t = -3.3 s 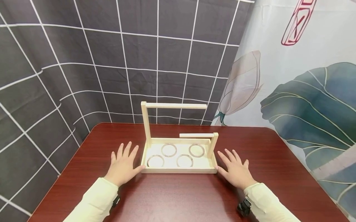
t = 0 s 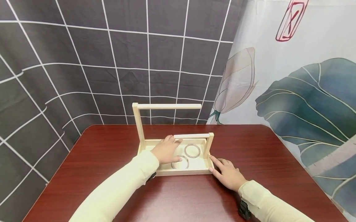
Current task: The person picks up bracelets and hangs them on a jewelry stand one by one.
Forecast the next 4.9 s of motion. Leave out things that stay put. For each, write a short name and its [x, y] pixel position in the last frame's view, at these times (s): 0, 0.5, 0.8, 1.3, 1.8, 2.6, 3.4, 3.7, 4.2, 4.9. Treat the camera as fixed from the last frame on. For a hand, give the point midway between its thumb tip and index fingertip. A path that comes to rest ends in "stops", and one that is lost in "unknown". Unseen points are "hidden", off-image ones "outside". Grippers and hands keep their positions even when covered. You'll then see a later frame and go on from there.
pale pink translucent bangle: [180, 162] [180, 162] [180, 162] [180, 162] [180, 162] [180, 162] [180, 162] [180, 162] [177, 160] [169, 153]
left hand: [184, 150] [185, 155] [186, 158] [183, 161] [184, 164] [183, 165] [181, 166] [181, 165] [178, 160] [170, 153]

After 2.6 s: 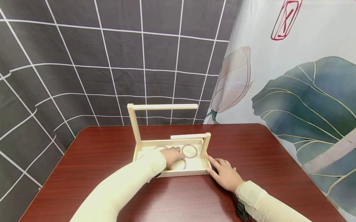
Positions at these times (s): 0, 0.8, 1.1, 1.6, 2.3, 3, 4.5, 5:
pale pink translucent bangle: [177, 163] [177, 163] [177, 163] [174, 160] [166, 154] [161, 148] [161, 140] [168, 140]
left hand: [180, 166] [178, 167] [178, 165] [175, 161] [167, 154] [162, 150] [164, 143] [171, 142]

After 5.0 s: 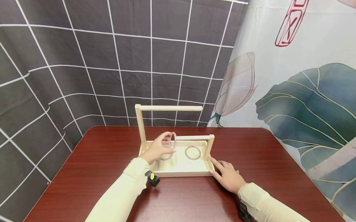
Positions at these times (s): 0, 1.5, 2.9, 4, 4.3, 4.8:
pale pink translucent bangle: [173, 141] [185, 139] [199, 140] [207, 141] stops
left hand: [175, 143] [188, 140] [203, 142] [211, 144] stops

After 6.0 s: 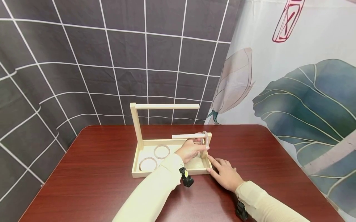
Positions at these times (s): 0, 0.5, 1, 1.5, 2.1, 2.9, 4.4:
left hand: [210, 144] [211, 141] [208, 140] [202, 147] [199, 148] [196, 147] [195, 150]

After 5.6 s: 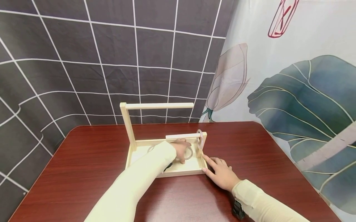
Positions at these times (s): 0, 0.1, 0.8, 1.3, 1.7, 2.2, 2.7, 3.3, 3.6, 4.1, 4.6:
pale pink translucent bangle: [185, 152] [185, 153] [184, 154] [184, 156] [180, 154] [175, 153] [172, 151] [169, 151] [166, 150] [162, 149] [158, 146]
left hand: [190, 155] [189, 156] [187, 158] [185, 159] [182, 156] [177, 153] [174, 153] [172, 152] [169, 152] [165, 151] [163, 149]

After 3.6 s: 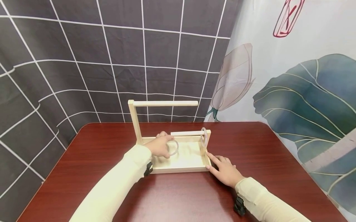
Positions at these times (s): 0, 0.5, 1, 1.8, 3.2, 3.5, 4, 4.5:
pale pink translucent bangle: [171, 147] [167, 145] [163, 143] [161, 140] [172, 135] [175, 135] [177, 135] [179, 135]
left hand: [173, 149] [170, 148] [168, 146] [165, 141] [176, 136] [178, 135] [180, 135] [181, 135]

